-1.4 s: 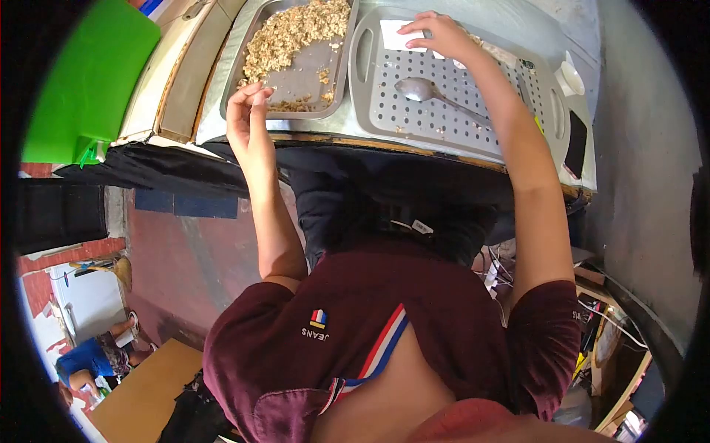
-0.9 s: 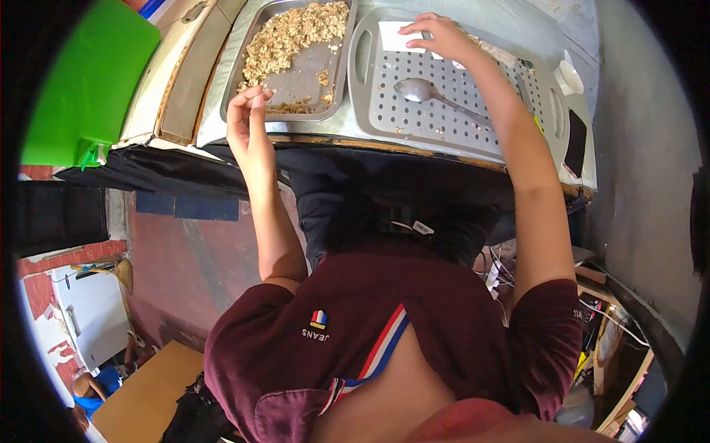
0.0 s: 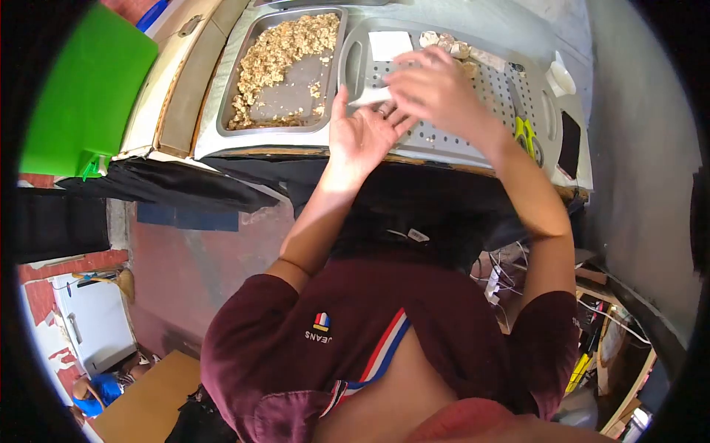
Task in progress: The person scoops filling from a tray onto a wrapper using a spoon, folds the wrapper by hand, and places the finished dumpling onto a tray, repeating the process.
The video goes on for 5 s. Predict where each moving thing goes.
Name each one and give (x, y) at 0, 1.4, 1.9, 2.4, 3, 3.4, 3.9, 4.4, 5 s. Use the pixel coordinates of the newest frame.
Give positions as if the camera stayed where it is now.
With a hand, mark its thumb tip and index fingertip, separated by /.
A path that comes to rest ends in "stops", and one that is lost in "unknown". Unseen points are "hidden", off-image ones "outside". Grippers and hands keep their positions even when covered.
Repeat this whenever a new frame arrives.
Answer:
metal spoon: hidden (323, 32) (327, 24) (323, 61) (332, 70) (329, 85) (324, 91) (333, 101) (315, 90)
white square dumpling wrapper: (373, 96) (227, 144) stops
left hand: (343, 87)/(390, 83) (199, 156)/(205, 120) stops
right hand: (399, 97)/(398, 89) (344, 49)/(333, 42) (351, 40)/(341, 32) (365, 61)/(342, 55) (369, 72)/(341, 67) (368, 85)/(356, 86) (360, 88)/(343, 85) (350, 88)/(347, 94) (341, 83)/(335, 84)

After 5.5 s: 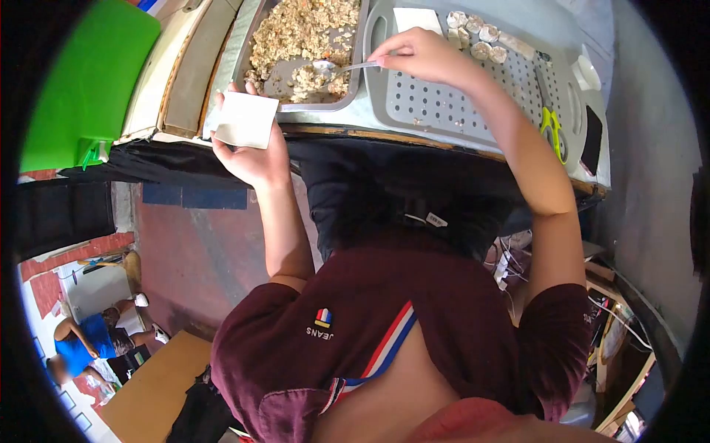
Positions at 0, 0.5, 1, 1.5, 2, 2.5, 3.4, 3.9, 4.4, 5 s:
metal spoon: (353, 66) (391, 57) (456, 73) (486, 103) (504, 97) (469, 117) (473, 116) (492, 110) (512, 116) (512, 116)
white square dumpling wrapper: (246, 120) (332, 71) (385, 80) (424, 88) (433, 92) (424, 89) (417, 97) (418, 99) (459, 114) (464, 129)
left hand: (212, 131)/(218, 93) (293, 69)/(315, 31) (352, 64)/(386, 37) (377, 65)/(434, 47) (380, 69)/(439, 51) (378, 70)/(425, 52) (372, 75)/(423, 62) (368, 70)/(427, 60) (427, 78)/(469, 71) (444, 102)/(484, 90)
right hand: (379, 63)/(372, 61) (433, 73)/(425, 64) (496, 99)/(492, 87) (517, 123)/(516, 115) (538, 125)/(535, 118) (503, 140)/(500, 143) (501, 142)/(498, 137) (516, 127)/(518, 119) (485, 140)/(495, 120) (489, 148)/(492, 138)

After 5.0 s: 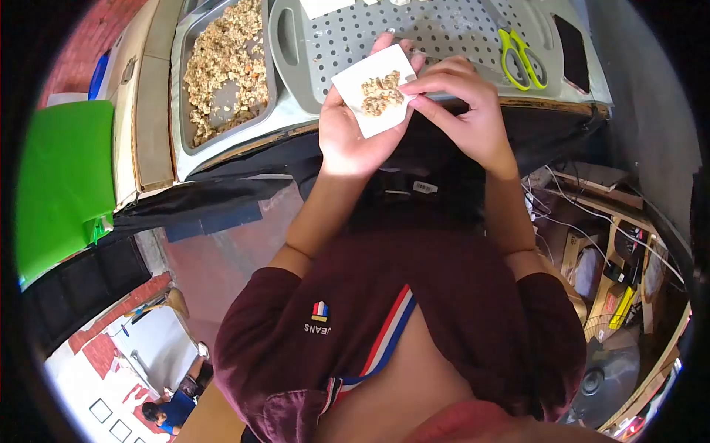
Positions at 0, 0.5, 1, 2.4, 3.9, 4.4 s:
white square dumpling wrapper: (377, 91) (381, 93) (382, 97) (385, 105) (384, 116) (386, 117)
left hand: (347, 71)/(387, 38) (356, 78)/(387, 39) (359, 85)/(391, 48) (368, 87)/(388, 62) (367, 97)/(381, 89) (369, 100)/(383, 91)

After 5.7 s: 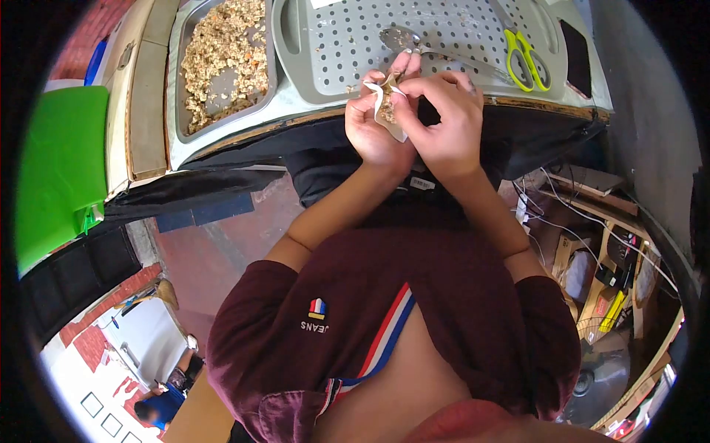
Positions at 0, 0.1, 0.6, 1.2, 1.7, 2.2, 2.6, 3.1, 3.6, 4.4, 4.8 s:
white square dumpling wrapper: (387, 105) (387, 105) (382, 104) (387, 101) (382, 101) (382, 99) (388, 86) (394, 82) (377, 75) (383, 82) (374, 86)
left hand: (369, 94)/(380, 77) (369, 95)/(378, 79) (368, 95)/(374, 76) (374, 95)/(385, 79) (359, 84)/(366, 72) (357, 86)/(367, 72) (366, 91)/(378, 68) (380, 90)/(377, 61) (364, 85)/(359, 65) (364, 91)/(366, 77) (327, 74)/(361, 83)
right hand: (398, 99)/(407, 95) (401, 100)/(408, 95) (396, 105)/(404, 99) (399, 101)/(404, 91) (409, 123)/(403, 109) (404, 123)/(398, 113) (409, 95)/(410, 82) (413, 92)/(420, 83) (392, 104)/(403, 86) (392, 100)/(407, 93) (389, 106)/(397, 95)

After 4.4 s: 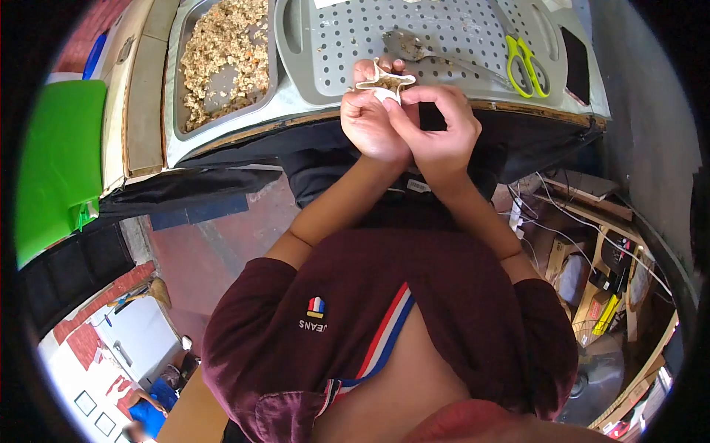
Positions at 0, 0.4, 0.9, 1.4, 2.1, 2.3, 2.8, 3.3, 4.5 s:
metal spoon: (437, 55) (437, 55) (434, 53) (368, 2) (244, 62) (255, 69) (256, 23) (242, 68) (351, 7)
white square dumpling wrapper: (386, 84) (377, 88) (337, 103) (265, 125) (237, 150) (230, 155) (232, 129) (261, 110) (247, 97)
left hand: (366, 93)/(369, 79) (330, 75)/(363, 84) (301, 79)/(314, 96) (237, 110)/(241, 118) (212, 142)/(212, 127) (204, 151)/(204, 129) (203, 128)/(204, 97) (228, 102)/(240, 72) (218, 92)/(221, 67)
right hand: (394, 103)/(409, 96) (390, 109)/(399, 98) (456, 63)/(466, 56) (403, 16)/(407, 13) (260, 43)/(259, 42) (268, 46)/(269, 44) outside (265, 39)/(266, 33) (379, 9)/outside

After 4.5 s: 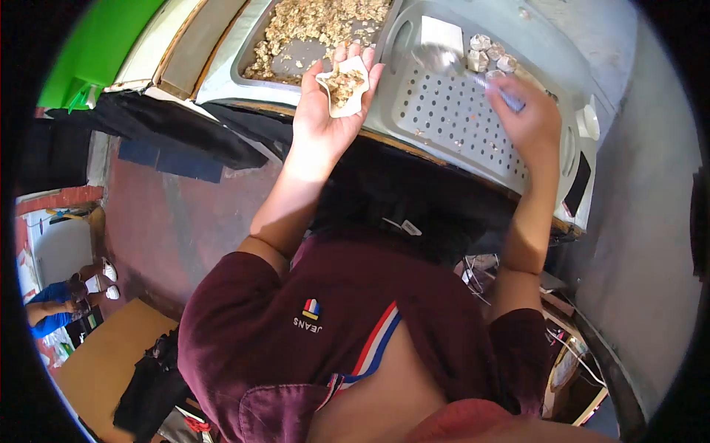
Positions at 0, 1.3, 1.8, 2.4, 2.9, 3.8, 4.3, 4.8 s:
metal spoon: (470, 75) (518, 144) stops
white square dumpling wrapper: (343, 86) (464, 144) (465, 148) (470, 147) (472, 142) (488, 146) stops
left hand: (317, 63)/(342, 45) (448, 105)/(477, 107) (450, 108)/(473, 110) (441, 106)/(469, 128) (438, 109)/(472, 125) (479, 158)/(485, 138) (481, 153)/(481, 128) (481, 157)/(475, 127)
right hand: (492, 93)/(495, 84) (470, 168)/(484, 147) (461, 170)/(480, 171) (458, 175)/(478, 168) (466, 165)/(484, 160) (482, 166)/(492, 164) stops

